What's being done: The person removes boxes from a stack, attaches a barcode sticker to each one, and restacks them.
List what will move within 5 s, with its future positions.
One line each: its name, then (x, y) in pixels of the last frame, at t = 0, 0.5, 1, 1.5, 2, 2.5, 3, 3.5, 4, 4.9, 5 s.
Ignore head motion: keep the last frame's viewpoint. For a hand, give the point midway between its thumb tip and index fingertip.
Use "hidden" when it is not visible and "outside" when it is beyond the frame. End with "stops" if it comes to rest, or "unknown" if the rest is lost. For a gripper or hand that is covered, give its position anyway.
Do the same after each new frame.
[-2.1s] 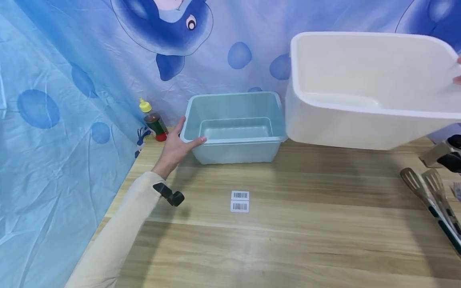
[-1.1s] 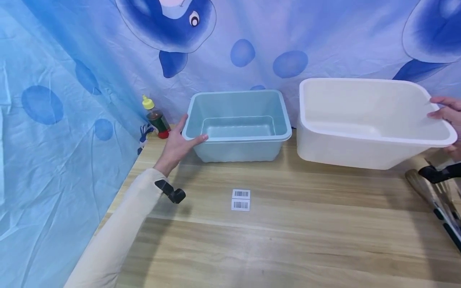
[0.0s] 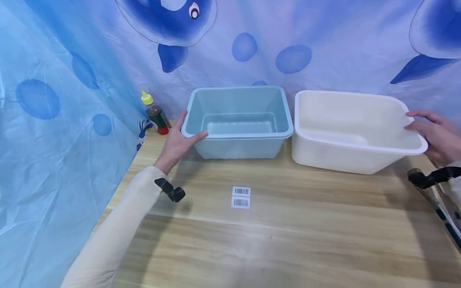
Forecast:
white barcode sticker: (241, 191) (241, 191) (241, 191) (246, 190) (247, 188) (253, 187) (259, 188) (255, 192) (258, 199) (264, 190) (265, 189)
white barcode sticker: (241, 202) (241, 202) (241, 202) (246, 202) (248, 201) (253, 201) (257, 205) (260, 207) (260, 209) (253, 210) (252, 211)
pale blue sticker backing paper: (241, 197) (241, 197) (241, 197) (246, 196) (248, 194) (253, 194) (257, 197) (260, 203) (260, 206) (253, 201) (252, 202)
left hand: (190, 118) (188, 160) (225, 194) (233, 192) (235, 192) (240, 197) (248, 201) (255, 202) (255, 205) (241, 208) (240, 209)
right hand: (402, 116) (391, 145) (282, 199) (252, 194) (250, 194) (257, 194) (256, 200) (256, 200) (258, 200) (269, 187) (270, 186)

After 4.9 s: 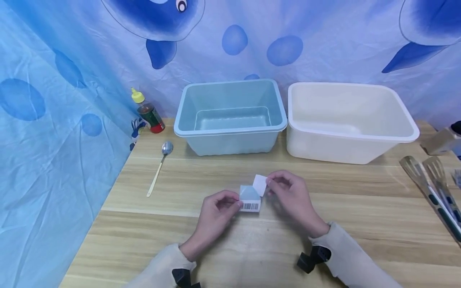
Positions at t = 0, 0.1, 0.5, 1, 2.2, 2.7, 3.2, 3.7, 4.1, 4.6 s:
white barcode sticker: (260, 185) (261, 184) (265, 181) (264, 180) (253, 181) (232, 162) (233, 149) (233, 145) stops
white barcode sticker: (250, 206) (249, 206) (243, 211) hidden (243, 212) stops
pale blue sticker backing paper: (249, 197) (248, 197) (241, 203) hidden (241, 204) stops
left hand: (238, 204) (237, 205) (230, 204) (260, 188) (241, 186) (221, 168) (222, 158) stops
right hand: (264, 181) (266, 181) (271, 178) (265, 181) (260, 180) (238, 163) (236, 154) stops

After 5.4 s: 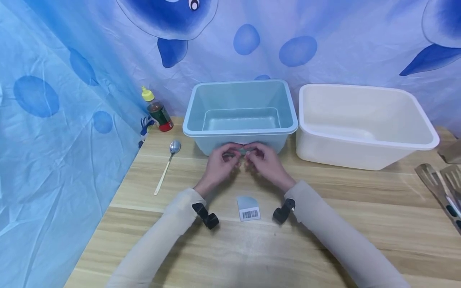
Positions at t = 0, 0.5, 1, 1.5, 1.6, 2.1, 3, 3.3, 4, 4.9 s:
white barcode sticker: (250, 214) (250, 214) (250, 214) (253, 216) (257, 214) (279, 214) (282, 216) (277, 223) (290, 219) (288, 215)
pale blue sticker backing paper: (248, 206) (248, 206) (248, 206) (254, 210) (258, 207) (283, 208) (286, 210) (277, 214) (271, 210) (271, 213)
left hand: (237, 153) (230, 171) (235, 214) (244, 214) (248, 212) (277, 213) (279, 210) (269, 207) (263, 207) (280, 217)
right hand: (242, 152) (249, 175) (255, 213) (257, 214) (262, 211) (279, 213) (283, 221) (280, 230) (287, 224) (289, 219)

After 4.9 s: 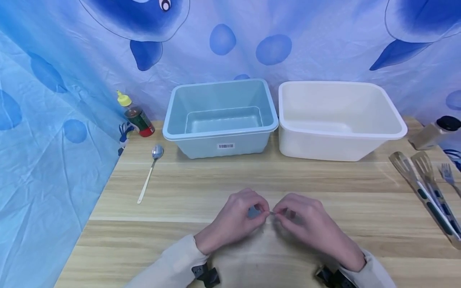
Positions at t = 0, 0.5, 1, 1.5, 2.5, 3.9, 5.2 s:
white barcode sticker: (273, 213) (278, 186) (299, 181) (329, 161) (330, 148) (325, 146) (329, 147)
left hand: (265, 216) (265, 190) (287, 183) (313, 167) (318, 157) (322, 156) (188, 118)
right hand: (273, 217) (292, 189) (309, 185) (335, 167) (337, 151) (327, 149) unknown

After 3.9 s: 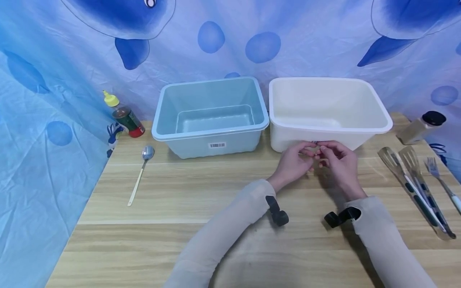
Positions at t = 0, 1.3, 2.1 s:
left hand: (313, 153) (177, 117) unknown

